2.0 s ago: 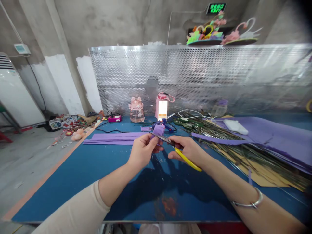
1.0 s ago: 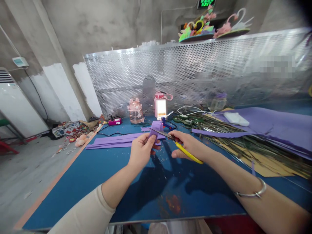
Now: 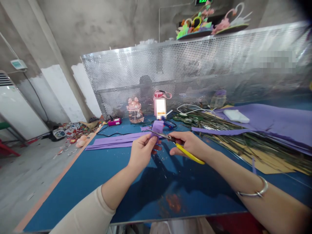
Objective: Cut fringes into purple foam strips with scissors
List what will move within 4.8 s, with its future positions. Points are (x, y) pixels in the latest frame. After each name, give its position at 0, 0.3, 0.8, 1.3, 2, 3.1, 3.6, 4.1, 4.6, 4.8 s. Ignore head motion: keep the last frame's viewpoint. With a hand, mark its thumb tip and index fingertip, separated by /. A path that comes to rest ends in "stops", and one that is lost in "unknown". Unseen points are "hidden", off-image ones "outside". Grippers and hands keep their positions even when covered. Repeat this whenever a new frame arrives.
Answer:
scissors with yellow and red handles: (176, 144) (176, 143) (175, 141) (187, 112) (176, 139) (180, 142) stops
purple foam strip: (157, 129) (157, 128) (154, 127) (133, 120) (143, 128) (158, 132) (158, 132) (159, 130) (152, 129) (156, 130)
left hand: (158, 136)/(159, 138) (158, 136)/(159, 137) (155, 133)/(156, 137) (139, 123)/(137, 126) (144, 129)/(145, 130) (161, 135)/(161, 143) (161, 135)/(162, 143) (162, 134)/(162, 143) (156, 132)/(157, 139) (160, 134)/(160, 142)
right hand: (167, 152)/(169, 144) (168, 152)/(168, 144) (169, 153)/(169, 141) (182, 108)/(178, 113) (169, 143)/(166, 137) (174, 155)/(170, 142) (174, 151)/(170, 144) (173, 151)/(173, 145) (172, 155)/(168, 138) (174, 156)/(167, 138)

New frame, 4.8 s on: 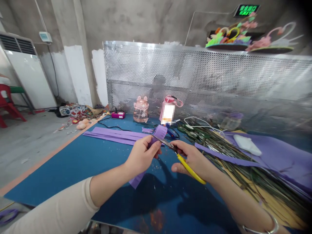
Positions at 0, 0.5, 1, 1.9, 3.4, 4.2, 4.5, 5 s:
right hand: (170, 169)/(167, 147) (169, 165)/(170, 154) (168, 162)/(171, 156) (172, 169)/(169, 149) (169, 163)/(172, 156) (169, 167)/(169, 153) (169, 164)/(171, 156) (169, 163)/(173, 156)

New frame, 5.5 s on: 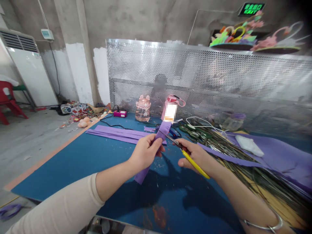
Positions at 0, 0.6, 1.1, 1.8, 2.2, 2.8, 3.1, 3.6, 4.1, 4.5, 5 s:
right hand: (174, 162)/(172, 146) (177, 167)/(173, 152) (179, 167)/(173, 152) (175, 162)/(175, 154) (175, 164)/(173, 150) (175, 164)/(172, 152) (175, 163)/(173, 153) (174, 160)/(176, 154) (174, 169)/(175, 151) (177, 164)/(175, 154) (177, 162)/(175, 155)

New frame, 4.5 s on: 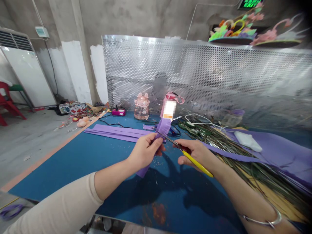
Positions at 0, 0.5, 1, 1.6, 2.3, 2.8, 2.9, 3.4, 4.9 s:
scissors with yellow and red handles: (183, 151) (184, 151) (182, 150) (180, 150) (183, 152) (183, 153) (183, 153) (182, 152) (216, 192)
purple foam strip: (163, 129) (162, 129) (162, 129) (163, 129) (165, 130) (165, 131) (165, 131) (164, 130) (147, 123)
left hand: (163, 138)/(162, 145) (163, 138)/(162, 146) (161, 138)/(161, 144) (163, 138)/(161, 145) (165, 140)/(162, 149) (165, 141)/(162, 150) (165, 141)/(162, 151) (164, 139)/(162, 149) (154, 134)/(152, 128)
right hand: (175, 162)/(174, 151) (175, 160)/(174, 152) (177, 151)/(170, 146) (171, 161)/(171, 147) (180, 169)/(173, 152) (181, 164)/(173, 153) (180, 163)/(172, 153) (176, 160)/(173, 151) unknown

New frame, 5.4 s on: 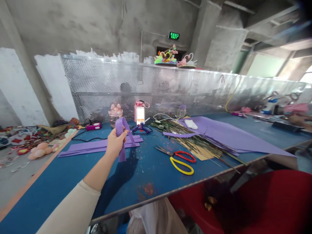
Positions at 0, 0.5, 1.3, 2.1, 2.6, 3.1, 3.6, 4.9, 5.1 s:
scissors with yellow and red handles: (176, 159) (176, 159) (186, 154) (155, 152) (148, 144) stops
purple foam strip: (120, 128) (116, 128) (134, 135) (131, 133) (130, 130) (134, 131) stops
left hand: (129, 130)/(126, 128) (120, 135)/(121, 132) (136, 140)/(139, 143) (133, 137)/(133, 144) (131, 135)/(130, 144) (133, 138)/(132, 147) (134, 138)/(133, 147) (134, 140)/(134, 147) (132, 138)/(133, 143)

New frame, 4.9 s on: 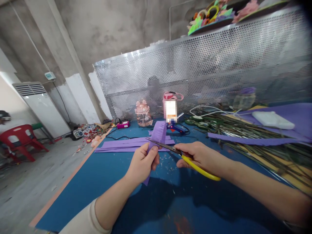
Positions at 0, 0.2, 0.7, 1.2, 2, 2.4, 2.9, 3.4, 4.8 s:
right hand: (173, 164)/(176, 159) (175, 169)/(171, 150) (179, 180)/(171, 153) (177, 175)/(172, 156) (173, 168)/(174, 157) (176, 178)/(169, 152) (175, 173)/(175, 161) (174, 169)/(174, 160) (176, 171)/(181, 159)

